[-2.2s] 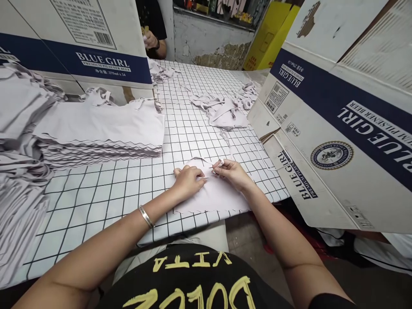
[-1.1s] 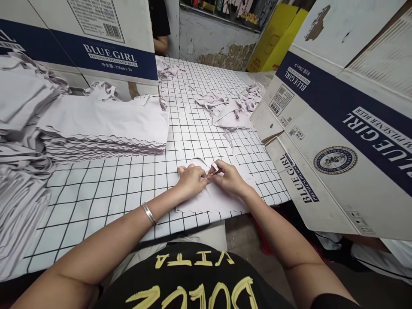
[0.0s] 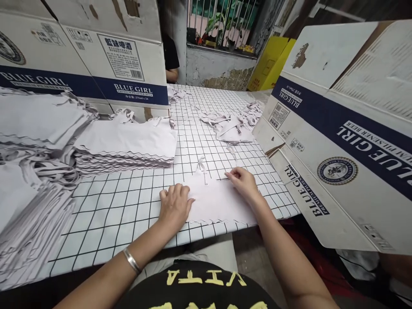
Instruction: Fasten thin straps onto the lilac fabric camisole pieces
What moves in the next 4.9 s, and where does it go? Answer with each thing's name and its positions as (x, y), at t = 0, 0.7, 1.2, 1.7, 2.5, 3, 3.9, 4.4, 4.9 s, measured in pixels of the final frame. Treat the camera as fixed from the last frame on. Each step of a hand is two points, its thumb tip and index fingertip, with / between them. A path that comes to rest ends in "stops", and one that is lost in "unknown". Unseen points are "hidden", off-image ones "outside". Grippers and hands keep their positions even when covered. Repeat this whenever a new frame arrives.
lilac camisole: (218, 201) (215, 198) (219, 201) (222, 193) (225, 197) (227, 200) (223, 202) stops
left hand: (193, 198)/(190, 193) (191, 206)/(188, 192) (185, 198)/(181, 203) (231, 216)/(232, 201) (244, 165)/(242, 166) (249, 169)/(248, 172) (232, 192)/(230, 188) (235, 190)/(231, 191) (235, 191)/(229, 193)
right hand: (225, 169)/(231, 174) (197, 147)/(200, 150) (251, 187)/(258, 188) (242, 157)/(246, 157) (246, 149)/(249, 145) (251, 159)/(254, 152) (250, 174)/(252, 166) (240, 185)/(243, 177) (237, 187)/(241, 180)

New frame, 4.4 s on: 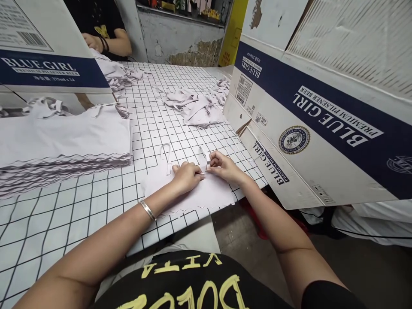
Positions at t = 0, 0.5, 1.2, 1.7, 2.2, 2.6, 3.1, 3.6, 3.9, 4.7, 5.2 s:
lilac camisole: (192, 193) (191, 194) (187, 191) (194, 202) (45, 45) (71, 132) (50, 137) stops
lilac camisole: (203, 113) (203, 113) (203, 113) (203, 113) (203, 113) (203, 113) (205, 108) (201, 129) (206, 168) (201, 168) (188, 184)
left hand: (205, 176)/(202, 178) (205, 177)/(200, 181) (148, 196)/(138, 198) (134, 197)/(127, 186) outside (1, 148)/(5, 136) unknown
right hand: (208, 171)/(210, 162) (205, 173)/(208, 165) (227, 187)/(233, 189) (234, 178)/(237, 173) (128, 63)/(130, 60) (115, 140)/(120, 137) (186, 115)/(191, 119) (211, 120)/(205, 126) (231, 163)/(231, 166) (212, 176)/(211, 175) (226, 170)/(230, 167)

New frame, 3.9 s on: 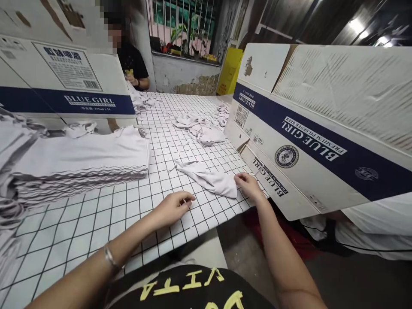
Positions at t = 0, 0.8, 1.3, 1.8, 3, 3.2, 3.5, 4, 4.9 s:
lilac camisole: (212, 181) (213, 179) (199, 196) (194, 195) (201, 198) (204, 204) (214, 181) (210, 146) (203, 197)
left hand: (191, 201)/(196, 200) (220, 165)/(213, 169) (189, 175)/(186, 174) (179, 186)/(180, 186) (213, 198)/(208, 192) (218, 176)/(214, 183) (224, 144)/(221, 148) (180, 112)/(178, 110) (161, 221)/(167, 220)
right hand: (235, 176)/(236, 179) (221, 187)/(220, 187) (233, 181)/(235, 179) (201, 204)/(205, 196) (229, 191)/(236, 185) (222, 193)/(233, 183) (223, 172)/(230, 157) (252, 148)/(254, 147) (247, 205)/(241, 203)

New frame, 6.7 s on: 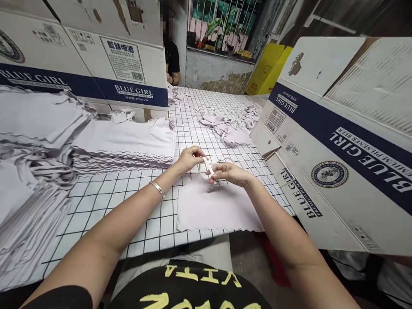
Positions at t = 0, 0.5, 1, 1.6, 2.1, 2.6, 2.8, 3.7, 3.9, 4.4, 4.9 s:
left hand: (206, 160)/(204, 158) (203, 164)/(203, 159) (204, 198)/(202, 196) (208, 195)/(204, 197) (206, 196)/(202, 194) (199, 257)/(210, 225) (199, 257)/(208, 226) (248, 169)/(246, 166) (237, 185)/(233, 186) (233, 195)/(232, 196) (236, 198)/(233, 199)
right hand: (214, 178)/(209, 176) (218, 195)/(220, 195) (218, 182)/(218, 180) (208, 194)/(211, 192) (202, 192)/(207, 189) (192, 158)/(195, 160) (199, 157)/(209, 159) (249, 166)/(244, 170) (260, 175)/(258, 172) (254, 184)/(255, 182) (243, 193)/(244, 188)

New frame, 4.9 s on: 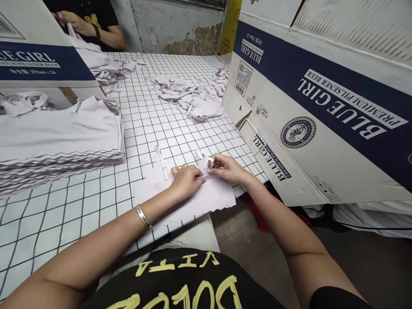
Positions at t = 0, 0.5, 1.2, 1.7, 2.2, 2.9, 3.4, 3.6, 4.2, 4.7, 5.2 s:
lilac camisole: (191, 197) (190, 198) (189, 198) (189, 195) (185, 194) (190, 201) (18, 57) (54, 132) (72, 137) (42, 138) (42, 138)
lilac camisole: (205, 108) (205, 108) (205, 108) (205, 108) (205, 108) (205, 108) (205, 108) (205, 108) (205, 108) (196, 137) (204, 166)
left hand: (205, 179)/(203, 180) (207, 180)/(202, 183) (207, 180)/(201, 182) (202, 183)/(203, 174) (195, 233)/(202, 204) (123, 204)/(115, 198) outside unknown
right hand: (209, 172)/(210, 167) (205, 176)/(206, 171) (205, 176)/(206, 172) (200, 164)/(204, 162) (202, 140)/(207, 137) (223, 171)/(233, 172) (101, 55)/(108, 51) (104, 123)/(115, 118) (100, 133)/(104, 117) (191, 159)/(194, 160) (216, 161)/(222, 163)

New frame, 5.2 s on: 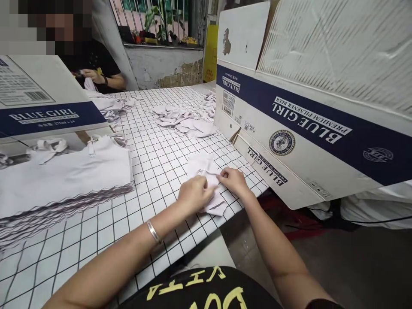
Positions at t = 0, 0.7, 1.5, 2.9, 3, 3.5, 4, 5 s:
lilac camisole: (207, 183) (210, 183) (221, 125) (187, 202) (188, 200) (189, 215) (174, 227) (163, 229)
left hand: (212, 187)/(204, 190) (206, 155)/(202, 153) (183, 134)/(183, 134) (154, 227)/(157, 225) (146, 230)/(150, 229) (140, 262)/(144, 260) (154, 243)/(158, 227) (142, 214)/(168, 210)
right hand: (218, 176)/(223, 178) (235, 163)/(235, 158) (250, 59)/(247, 62) (236, 203)/(228, 201) (235, 202)/(228, 201) (241, 206)/(235, 207) (182, 209)/(182, 205) (127, 182)/(127, 182)

